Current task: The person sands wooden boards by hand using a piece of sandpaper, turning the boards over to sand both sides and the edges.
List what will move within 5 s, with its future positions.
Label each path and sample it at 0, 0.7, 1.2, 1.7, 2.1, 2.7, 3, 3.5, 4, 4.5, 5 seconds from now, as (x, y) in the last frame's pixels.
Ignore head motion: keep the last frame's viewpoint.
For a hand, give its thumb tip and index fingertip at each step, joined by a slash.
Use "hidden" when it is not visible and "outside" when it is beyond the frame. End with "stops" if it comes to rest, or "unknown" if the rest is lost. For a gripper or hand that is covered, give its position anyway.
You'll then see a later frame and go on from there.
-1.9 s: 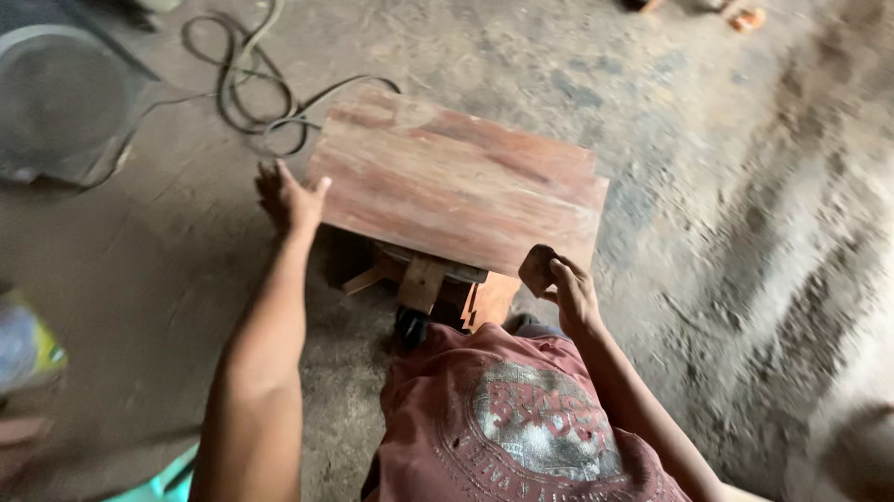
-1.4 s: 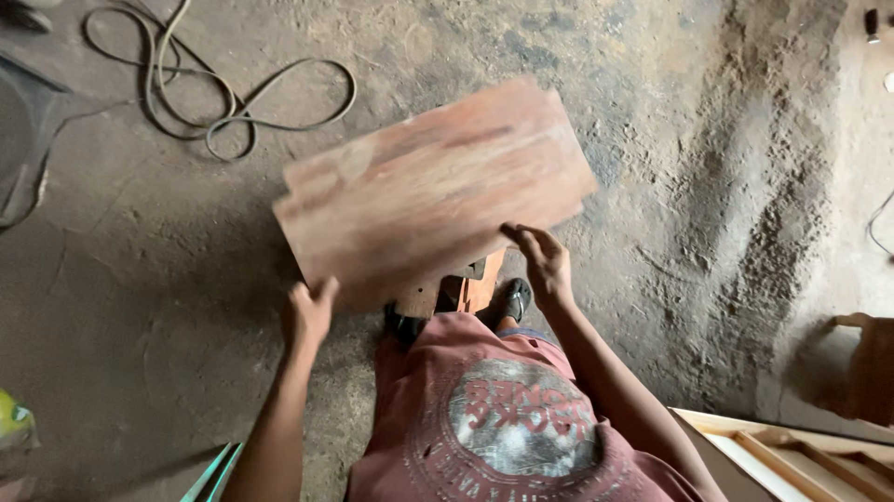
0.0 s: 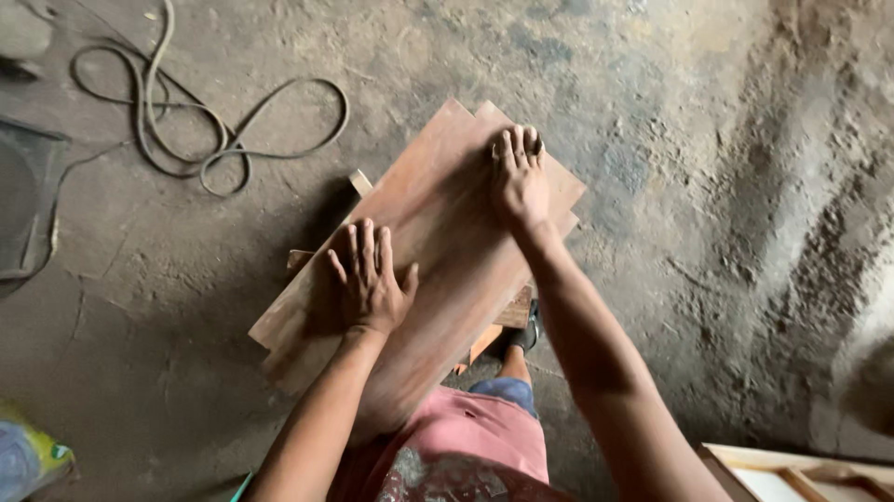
wooden board with notched corners: (419, 265) (418, 261) (415, 253) (415, 255) (408, 250) (403, 254) (396, 251) (392, 257) (393, 258) (390, 258) (386, 252)
piece of sandpaper: (511, 145) (524, 142) (478, 196) (525, 142) (515, 149) (475, 123) (475, 135) (484, 109) (409, 161) (478, 104) (442, 168)
right hand: (490, 179)/(493, 148) (511, 172)/(511, 138) (476, 216)/(474, 185) (511, 156)/(521, 131) (506, 158)/(514, 131) (467, 154)/(465, 125) (473, 135)/(477, 106) (473, 129)/(475, 108) (426, 165)/(412, 142) (463, 129)/(458, 95) (467, 153)/(466, 125)

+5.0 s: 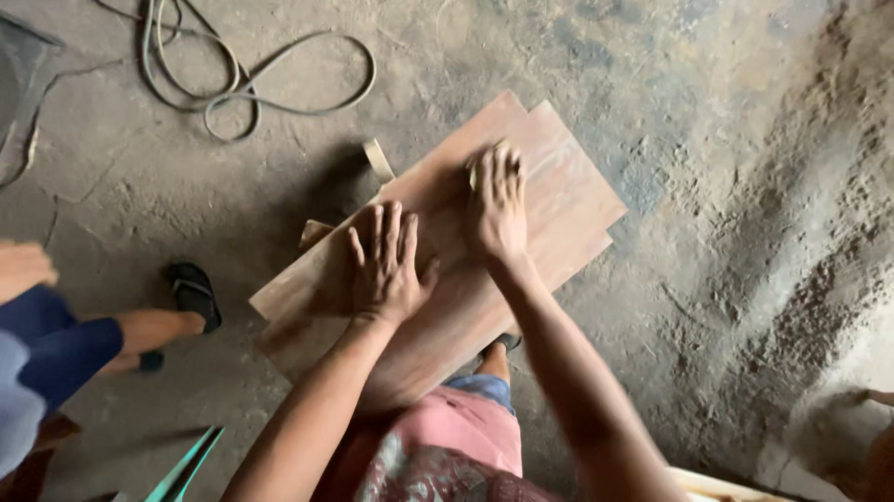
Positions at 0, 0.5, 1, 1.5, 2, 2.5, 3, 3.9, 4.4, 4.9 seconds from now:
wooden board with notched corners: (437, 254) (441, 246) (434, 270) (420, 312) (449, 322) (428, 340) (428, 340) (408, 302) (407, 278) (406, 278)
piece of sandpaper: (487, 167) (532, 176) (573, 207) (521, 300) (513, 309) (484, 341) (446, 372) (533, 258) (491, 231) (503, 183)
left hand: (434, 262)/(410, 212) (432, 260)/(408, 211) (435, 264)/(412, 215) (423, 312)/(405, 268) (413, 352)/(419, 322) (416, 354)/(411, 335) (422, 354)/(435, 340) (421, 263)/(397, 217) (418, 257)/(388, 213) (420, 259)/(388, 216)
right hand: (517, 159)/(524, 131) (525, 176)/(525, 147) (552, 233)/(567, 198) (517, 316)/(502, 295) (506, 328)/(498, 309) (486, 363)/(474, 346) (459, 400)/(454, 360) (520, 258)/(528, 243) (504, 238)/(518, 198) (494, 206)/(518, 177)

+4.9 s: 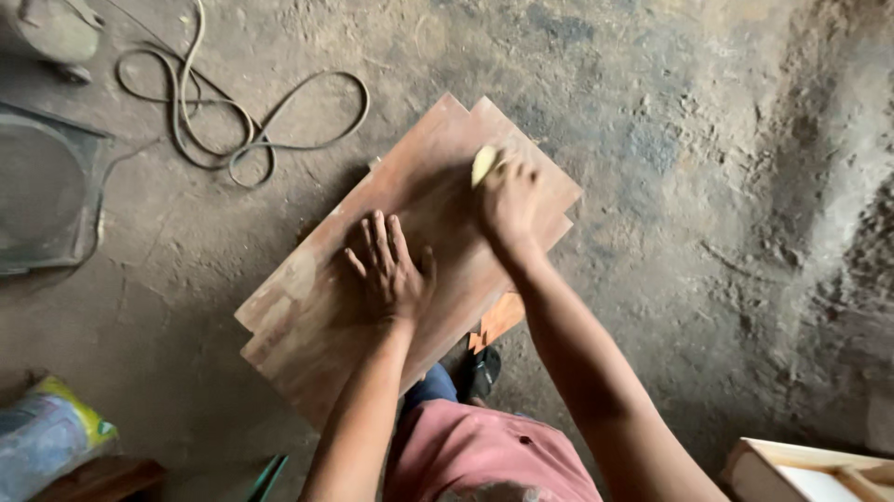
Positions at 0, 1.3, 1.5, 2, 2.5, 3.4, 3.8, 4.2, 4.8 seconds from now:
wooden board with notched corners: (407, 259) (399, 263) (396, 257) (398, 263) (396, 262) (393, 268) (386, 269) stops
piece of sandpaper: (487, 166) (489, 170) (482, 180) (513, 150) (499, 183) (505, 184) (519, 160) (519, 151) (498, 138)
right hand: (485, 189)/(500, 157) (497, 183)/(504, 158) (488, 195)/(504, 156) (504, 183)/(521, 150) (513, 187)/(519, 162) (520, 189)/(521, 167) (528, 178)/(525, 157) (523, 170)/(523, 151) (500, 161)/(498, 138)

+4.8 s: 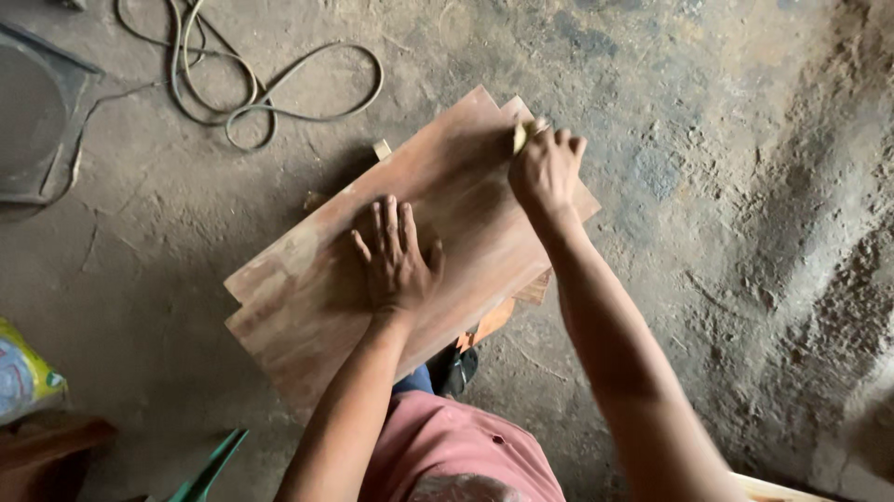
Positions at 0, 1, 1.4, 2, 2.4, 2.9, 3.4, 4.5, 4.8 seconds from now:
piece of sandpaper: (525, 137) (517, 100) (517, 108) (522, 124) (503, 112) (489, 114) (433, 148) (503, 117) (463, 217)
right hand: (524, 159)/(524, 136) (515, 112)/(525, 100) (516, 128)/(521, 94) (515, 147)/(517, 114) (481, 135)/(513, 91) (478, 115)/(513, 79) (417, 171)/(443, 116) (492, 126)/(516, 94) (482, 219)/(483, 186)

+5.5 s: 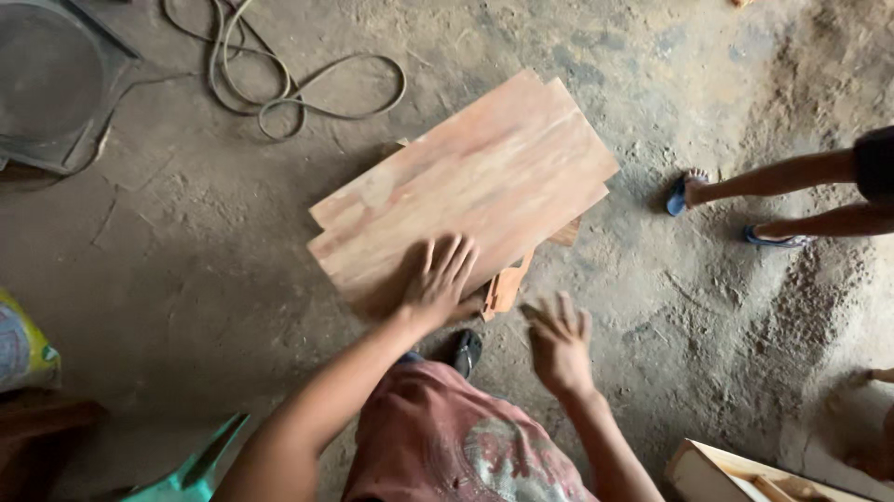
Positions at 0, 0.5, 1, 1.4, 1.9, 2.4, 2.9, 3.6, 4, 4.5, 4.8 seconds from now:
wooden board with notched corners: (462, 195) (468, 202) (478, 199) (481, 196) (464, 198) (479, 223) (513, 203) stops
piece of sandpaper: (538, 318) (502, 316) (491, 314) (463, 284) (345, 223) (389, 264) (416, 240) (420, 204) (422, 178) (445, 167) (421, 252)
left hand: (480, 302)/(472, 248) (404, 318)/(412, 287) (453, 333)/(456, 295) (448, 284)/(444, 288) (361, 230)/(348, 227) (385, 274)/(388, 259) (423, 254)/(424, 227) (431, 219)/(435, 196) (432, 200)/(435, 178) (452, 185)/(454, 167) (428, 265)/(428, 245)
right hand: (534, 330)/(526, 308) (507, 327)/(506, 325) (500, 316)/(505, 314) (480, 290)/(484, 280) (492, 243)/(510, 224) (456, 240)/(482, 203) (466, 228)/(495, 191) (471, 233)/(498, 193) (470, 240)/(496, 199) (473, 241)/(498, 201) (482, 233)/(498, 199)

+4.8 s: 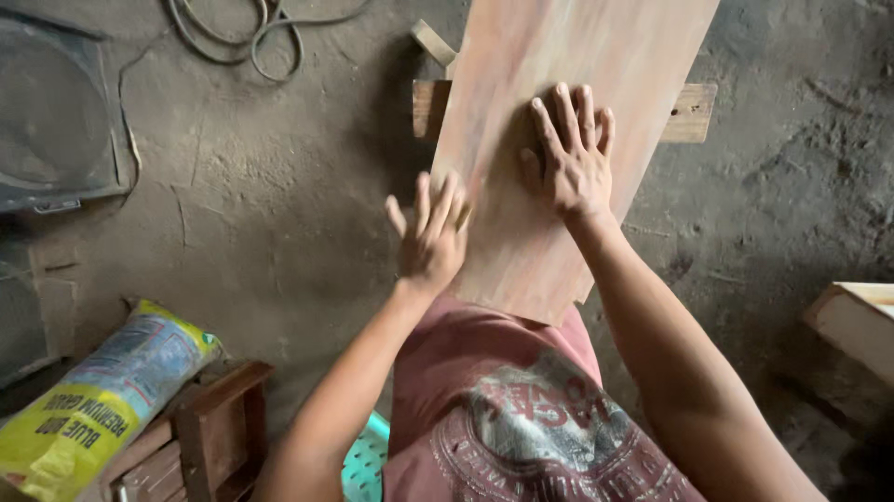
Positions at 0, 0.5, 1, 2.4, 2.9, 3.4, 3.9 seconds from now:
wooden board with notched corners: (559, 112) (559, 121) (557, 114) (562, 113) (558, 119) (563, 114) (489, 121)
piece of sandpaper: (455, 206) (487, 183) (472, 196) (475, 39) outside (518, 83) (474, 281)
left hand: (467, 221)/(462, 196) (498, 203)/(496, 177) (482, 217)/(487, 191) (488, 36)/outside outside (525, 100)/(527, 62) (472, 278)/(460, 281)
right hand: (526, 159)/(539, 109) (530, 160)/(543, 113) (528, 155)/(540, 106) (522, 180)/(540, 120) (522, 182)/(540, 123) (520, 167)/(541, 117) (496, 290)/(464, 258)

